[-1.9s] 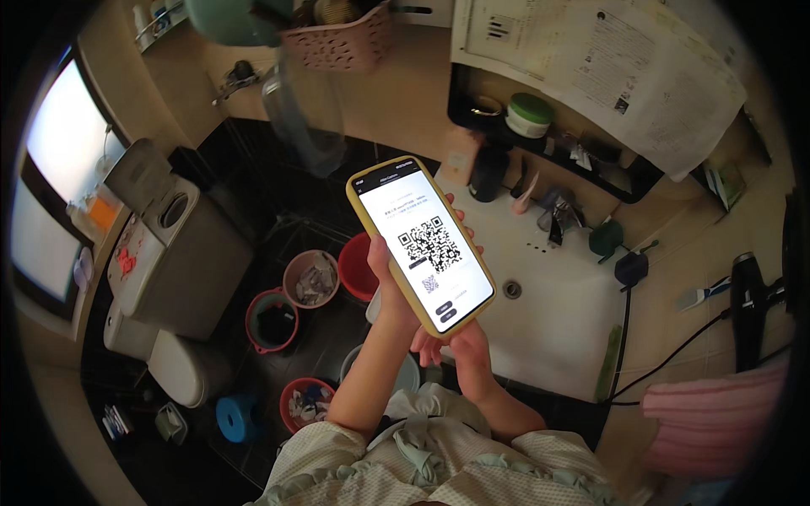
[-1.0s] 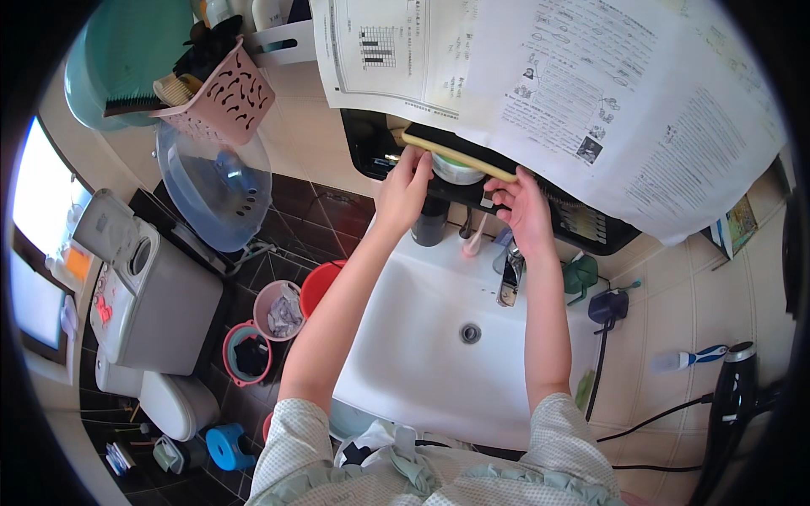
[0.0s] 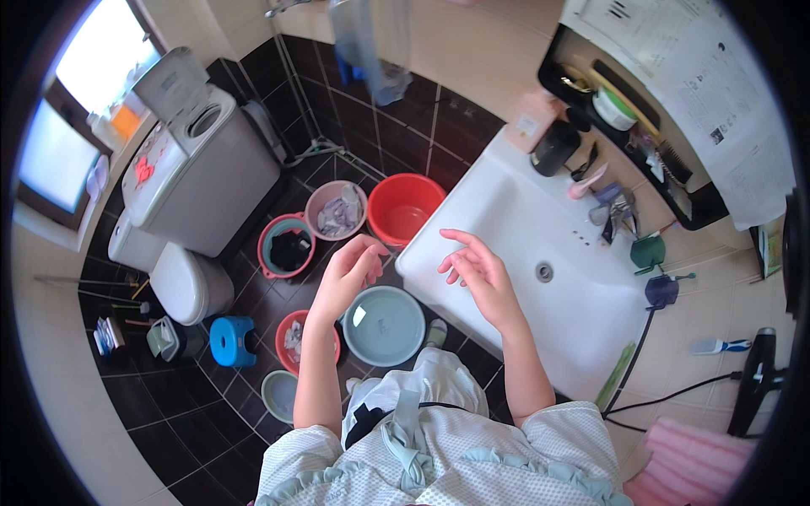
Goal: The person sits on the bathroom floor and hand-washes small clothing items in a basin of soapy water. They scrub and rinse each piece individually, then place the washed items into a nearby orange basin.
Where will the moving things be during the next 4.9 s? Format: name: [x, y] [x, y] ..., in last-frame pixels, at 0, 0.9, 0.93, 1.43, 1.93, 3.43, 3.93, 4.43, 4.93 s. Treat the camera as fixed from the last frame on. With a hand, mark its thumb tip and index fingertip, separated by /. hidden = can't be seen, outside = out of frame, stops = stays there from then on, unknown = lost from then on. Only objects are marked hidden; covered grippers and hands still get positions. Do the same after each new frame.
left hand: [376, 248]/[385, 255] [261, 387]/[264, 385] [264, 387]/[267, 385] [273, 416]/[275, 413] [295, 429]/[295, 427] [290, 399]/[289, 396] [295, 397]/[293, 395] [295, 399]/[290, 398] [287, 399]/[286, 394]
right hand: [455, 257]/[446, 236] [289, 377]/[290, 374] [290, 376]/[290, 374] [277, 392]/[277, 392] [290, 411]/[291, 410] [288, 394]/[288, 393] [292, 394]/[289, 391] [290, 394]/[293, 392] [284, 386]/[286, 390]

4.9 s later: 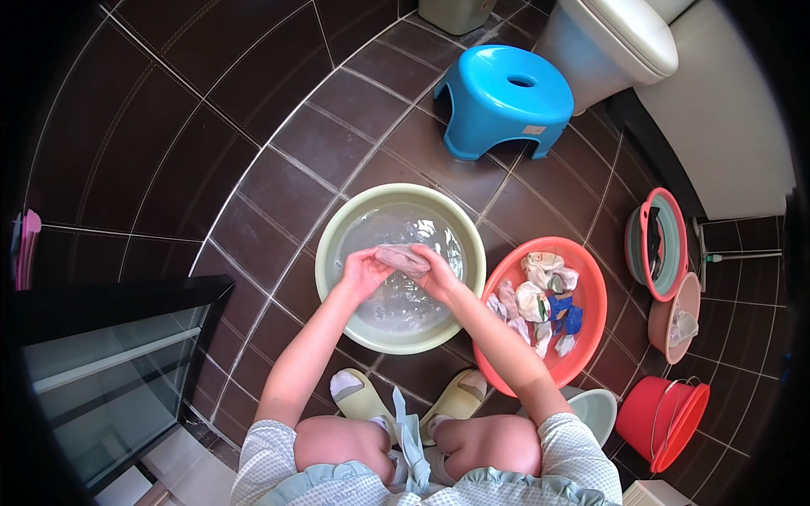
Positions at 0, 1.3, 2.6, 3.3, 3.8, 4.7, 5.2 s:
pale pink sock: [401, 259] [387, 265] [400, 261] [403, 257] [393, 261] [393, 258] [385, 263]
left hand: [375, 248]/[389, 246] [381, 255]/[371, 251] [389, 250]/[391, 260] [404, 240]/[416, 251] [393, 243]/[408, 256] [375, 241]/[379, 245] [387, 234]/[399, 244]
right hand: [417, 244]/[405, 247] [406, 260]/[417, 255] [415, 242]/[421, 246] [406, 237]/[408, 249] [401, 244]/[397, 258] [413, 240]/[414, 246] [391, 247]/[395, 255]

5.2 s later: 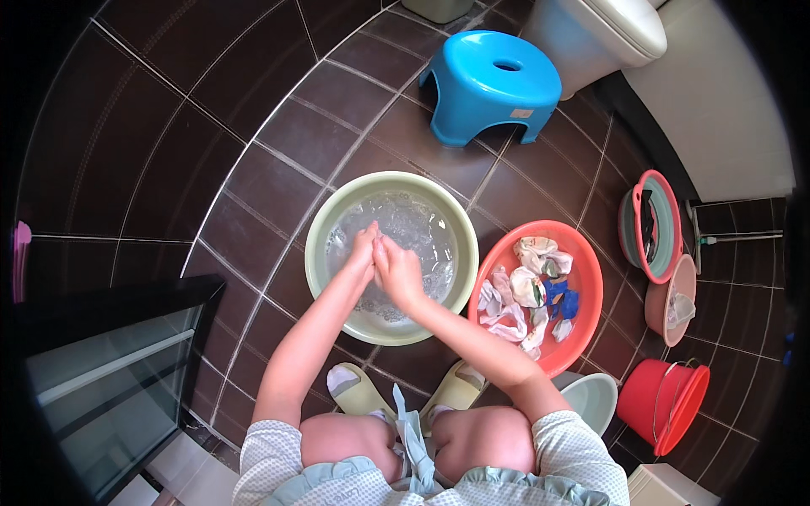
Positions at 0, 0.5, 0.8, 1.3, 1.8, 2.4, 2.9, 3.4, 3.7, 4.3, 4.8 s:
pale pink sock: [378, 253] [401, 258] [394, 257] [394, 250] [389, 250] [395, 257] [390, 254] [399, 246] [395, 249] [395, 249] [386, 259]
left hand: [380, 224]/[392, 234] [392, 244]/[392, 243] [382, 265]/[383, 242] [376, 241]/[371, 241] [389, 227]/[402, 237] [393, 237]/[407, 253] [376, 246]/[368, 243] [391, 232]/[405, 247] [389, 244]/[402, 258] [393, 248]/[390, 249] [371, 253]/[367, 247]
right hand: [384, 236]/[388, 245] [415, 226]/[422, 229] [405, 264]/[400, 251] [409, 237]/[414, 235] [393, 232]/[395, 245] [398, 233]/[399, 246] [409, 243]/[418, 242] [395, 230]/[395, 241] [395, 235]/[394, 249] [401, 235]/[406, 236] [403, 241]/[409, 240]

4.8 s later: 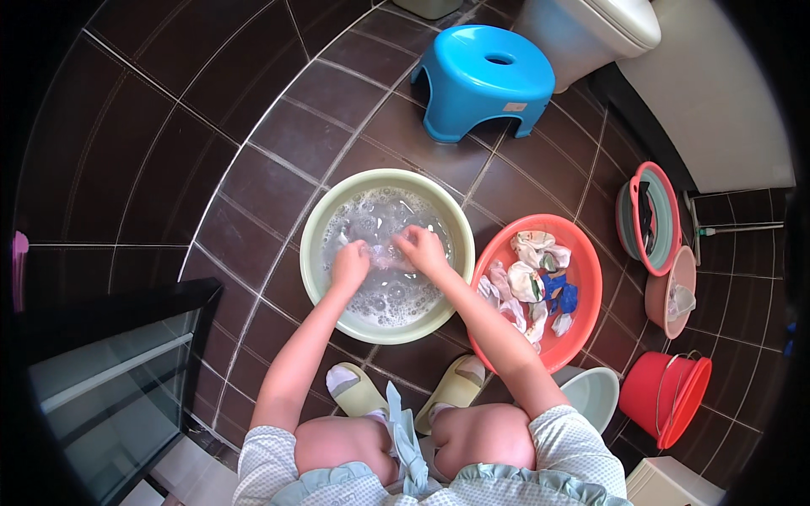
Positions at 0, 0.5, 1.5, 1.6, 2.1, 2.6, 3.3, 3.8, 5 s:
pale pink sock: [385, 257] [394, 253] [396, 237] [392, 241] [395, 253] [395, 263] [402, 259] [397, 265] [388, 261]
left hand: [370, 251]/[366, 246] [394, 236]/[408, 246] [380, 257]/[382, 235] [375, 254]/[379, 239] [387, 231]/[389, 241] [392, 233]/[400, 249] [392, 227]/[404, 246] [393, 230]/[410, 244] [386, 233]/[399, 245]
right hand: [401, 239]/[407, 238] [394, 231]/[401, 246] [423, 251]/[414, 238] [419, 253]/[412, 240] [406, 230]/[410, 239] [399, 241]/[403, 255] [400, 224]/[400, 250] [399, 234]/[393, 245] [393, 238]/[393, 254]

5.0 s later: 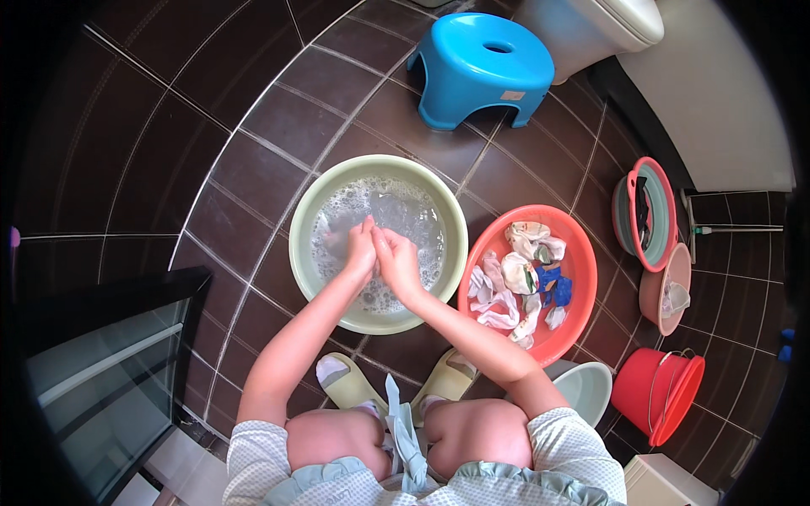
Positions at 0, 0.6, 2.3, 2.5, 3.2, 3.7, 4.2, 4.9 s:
pale pink sock: [376, 249] [386, 248] [385, 243] [384, 235] [387, 244] [393, 234] [378, 242] [389, 241]
left hand: [374, 220]/[388, 232] [375, 230]/[376, 243] [366, 230]/[359, 228] [373, 246]/[359, 225] [367, 234]/[357, 233] [377, 221]/[392, 231] [377, 223]/[392, 237] [363, 239]/[363, 240]
right hand: [381, 225]/[381, 242] [395, 218]/[401, 225] [411, 212]/[416, 209] [407, 234]/[407, 221] [408, 226]/[412, 221] [384, 223]/[386, 240] [384, 222]/[383, 239] [409, 235]/[412, 220]

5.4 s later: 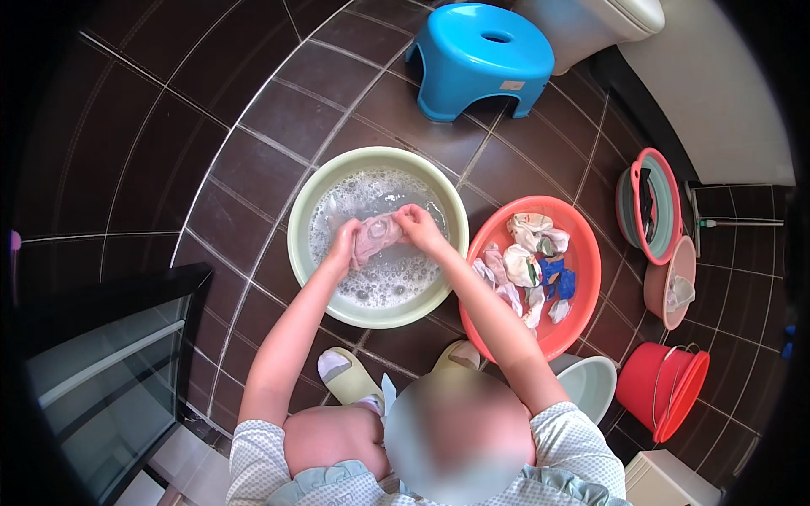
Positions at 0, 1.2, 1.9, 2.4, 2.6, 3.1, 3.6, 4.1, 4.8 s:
left hand: [362, 226]/[366, 231] [369, 215]/[386, 227] [370, 216]/[376, 224] [368, 229]/[360, 231] [363, 215]/[368, 226] [369, 202]/[383, 226] [367, 211]/[381, 231] [372, 211]/[381, 220] [353, 210]/[368, 216]
right hand: [393, 212]/[395, 216] [372, 213]/[378, 234] [383, 206]/[383, 220] [383, 228]/[392, 233] [375, 226]/[383, 231] [376, 209]/[379, 230] [370, 219]/[374, 240] [392, 206]/[397, 219] [384, 208]/[388, 220]

